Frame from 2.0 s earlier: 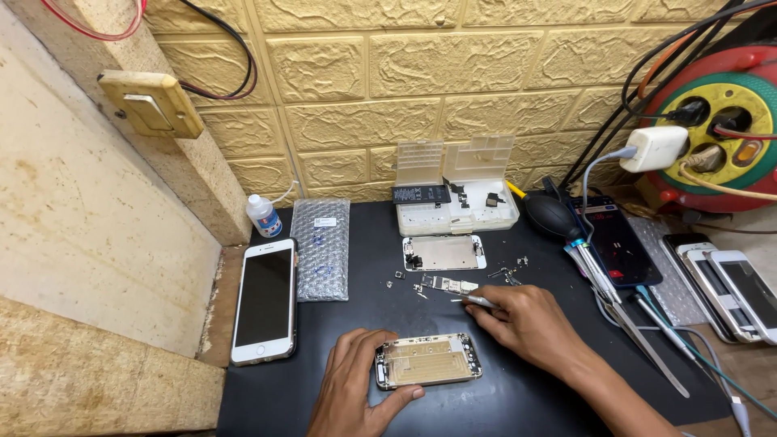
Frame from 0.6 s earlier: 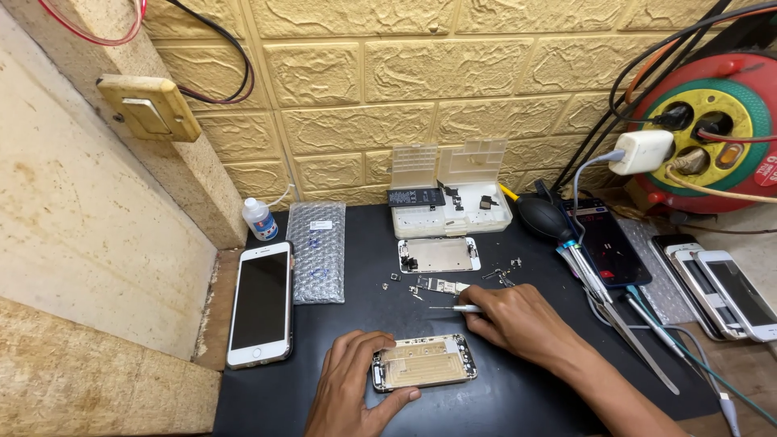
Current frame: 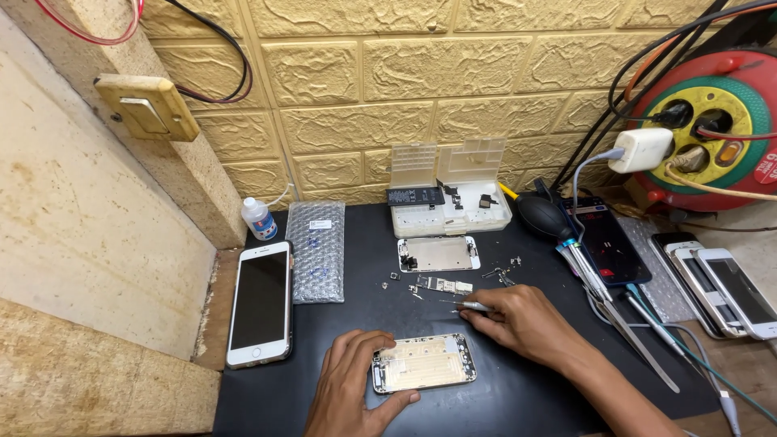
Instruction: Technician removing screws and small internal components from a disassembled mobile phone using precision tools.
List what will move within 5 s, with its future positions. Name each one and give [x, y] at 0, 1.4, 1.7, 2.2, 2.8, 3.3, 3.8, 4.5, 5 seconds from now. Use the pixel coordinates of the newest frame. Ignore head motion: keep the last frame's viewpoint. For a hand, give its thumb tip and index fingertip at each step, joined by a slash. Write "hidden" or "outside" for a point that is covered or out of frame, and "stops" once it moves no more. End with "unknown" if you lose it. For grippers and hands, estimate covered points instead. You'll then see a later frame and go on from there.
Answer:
silver precision screwdriver: [476, 306] [481, 391] [496, 382] [465, 343] [453, 341] [468, 338] [462, 328] [452, 337] [451, 337]
left hand: [419, 393]/[394, 345] [454, 367]/[448, 370] [450, 367]/[452, 366] [416, 341]/[421, 331] [429, 342]/[433, 333] [433, 341]/[432, 340] stops
right hand: [466, 317]/[461, 308] [469, 375]/[471, 365] [472, 375]/[470, 366] [457, 354]/[459, 347] [451, 351]/[453, 342] [459, 347]/[457, 340] [453, 338]/[459, 342] [454, 347]/[454, 341] [452, 351]/[456, 338]

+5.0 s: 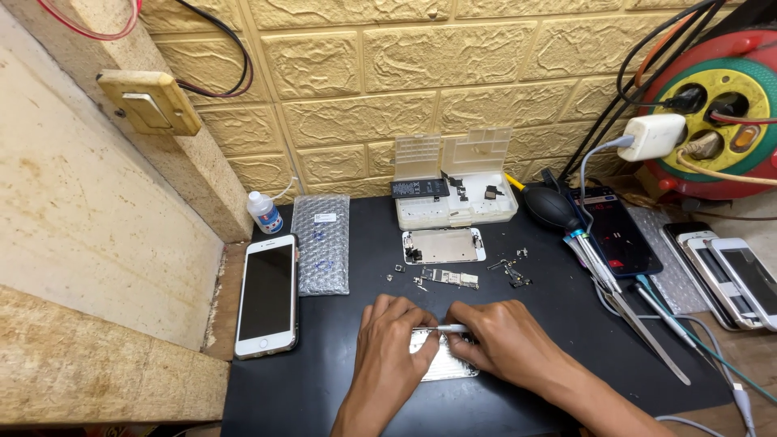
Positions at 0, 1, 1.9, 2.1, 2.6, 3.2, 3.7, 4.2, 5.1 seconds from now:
open phone rear housing: [433, 356] [432, 376] stops
silver precision screwdriver: [453, 328] [499, 310] stops
left hand: [437, 334]/[436, 329] [416, 349]/[418, 357] stops
right hand: [455, 342]/[458, 328] [495, 312]/[497, 314] [498, 314]/[496, 316] [498, 313]/[496, 316] [498, 313]/[494, 314] [495, 317]/[494, 309] [496, 317]/[494, 310] [497, 316]/[494, 311] [500, 313]/[500, 320]

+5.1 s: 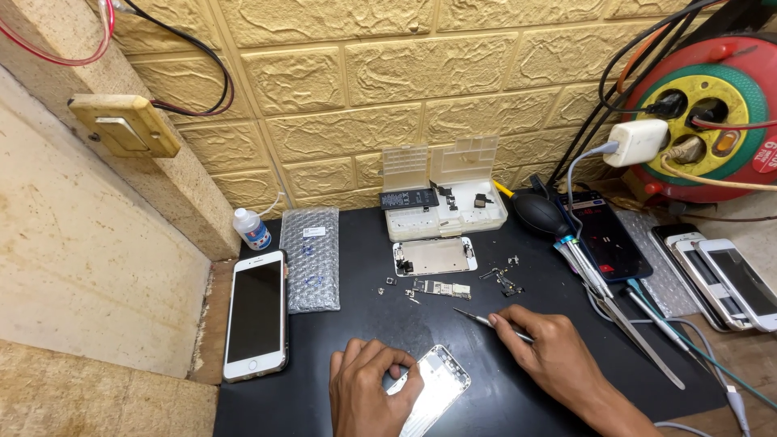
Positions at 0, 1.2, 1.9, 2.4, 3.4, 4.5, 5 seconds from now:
silver precision screwdriver: [492, 325] [492, 326] [496, 327] [488, 361] [461, 370] [466, 369] [453, 375]
right hand: [494, 324]/[494, 330] [491, 323]/[495, 330] [487, 330]/[496, 332] [473, 365]/[479, 364] [460, 378]/[464, 371] [460, 377]/[463, 370] [459, 387]/[452, 379]

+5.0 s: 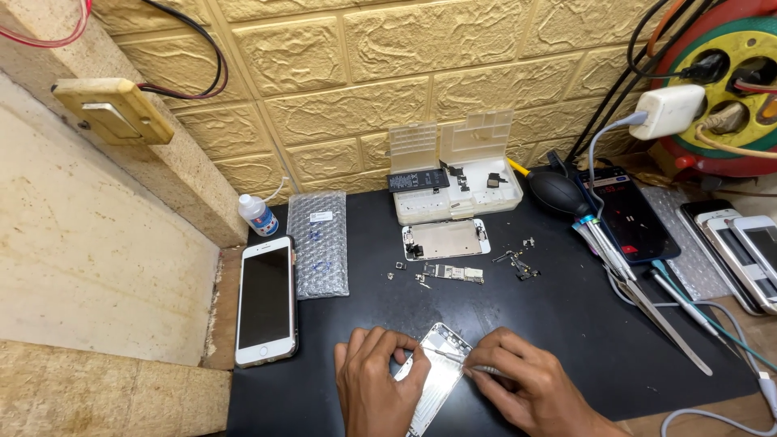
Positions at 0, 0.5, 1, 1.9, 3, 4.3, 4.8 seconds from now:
silver precision screwdriver: [464, 362] [474, 374] [477, 376] [472, 359] stops

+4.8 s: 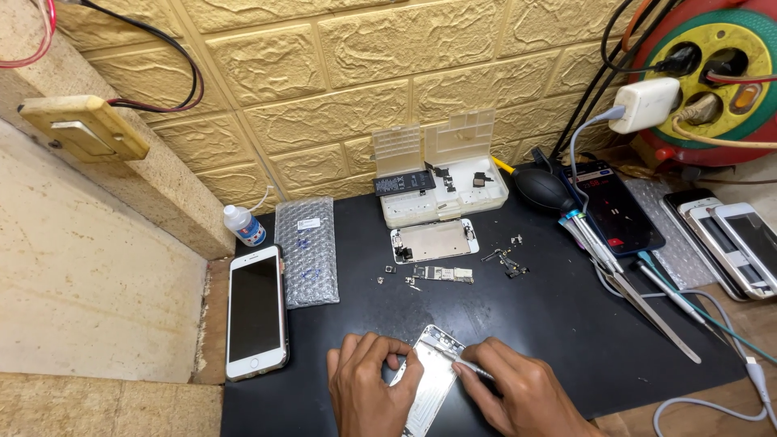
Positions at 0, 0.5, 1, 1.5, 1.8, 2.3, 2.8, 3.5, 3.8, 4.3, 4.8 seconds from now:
open phone rear housing: [426, 380] [425, 380] [424, 381] [424, 381] [424, 380] [425, 380] [425, 382] [433, 370] [432, 370] [437, 364] [436, 361]
silver precision screwdriver: [459, 359] [459, 360] [459, 361] [458, 359] [458, 358] [459, 357] [459, 357] [465, 348] [467, 343] [491, 309] [489, 308]
left hand: [407, 353]/[407, 366] [411, 354]/[408, 364] [411, 354]/[409, 363] [410, 353]/[408, 365] [410, 353]/[408, 365] [409, 353]/[408, 364] [408, 352]/[410, 361] [413, 343]/[413, 347] stops
right hand: [462, 370]/[462, 366] [459, 372]/[459, 364] [456, 371]/[462, 360] [454, 370]/[458, 346] [455, 367]/[467, 360] [454, 365]/[463, 346] [453, 363]/[466, 360] [456, 355]/[470, 352] [454, 350]/[467, 345] [479, 312]/[491, 312] [477, 312]/[487, 310]

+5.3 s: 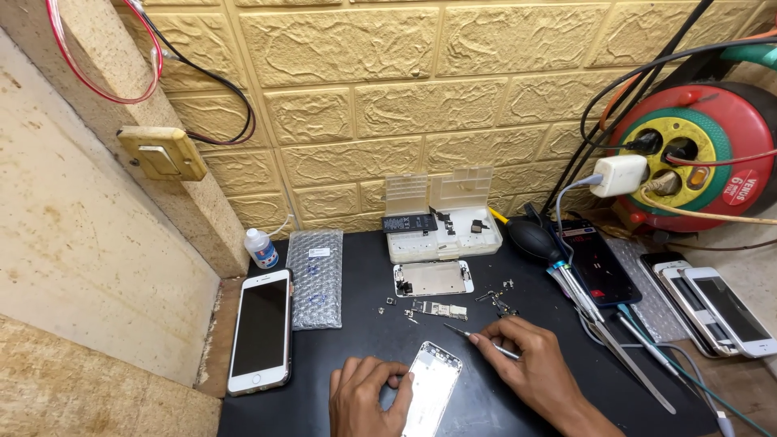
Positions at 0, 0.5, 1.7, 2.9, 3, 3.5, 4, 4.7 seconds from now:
silver precision screwdriver: [482, 341] [483, 343] [457, 382] [447, 387] [446, 386] [445, 386] [448, 384] [463, 376]
left hand: [408, 376]/[408, 375] [407, 375]/[409, 375] [406, 376]/[412, 377] [407, 375]/[411, 375] [407, 377]/[411, 377] [409, 376]/[411, 377] [408, 379]/[413, 373] [435, 419]/[414, 377]
right hand: [473, 341]/[480, 346] [473, 340]/[483, 349] [450, 387]/[456, 383] [443, 396]/[451, 389] [444, 392]/[454, 392] [441, 391]/[456, 391] [442, 390]/[458, 389] [458, 385]/[465, 380]

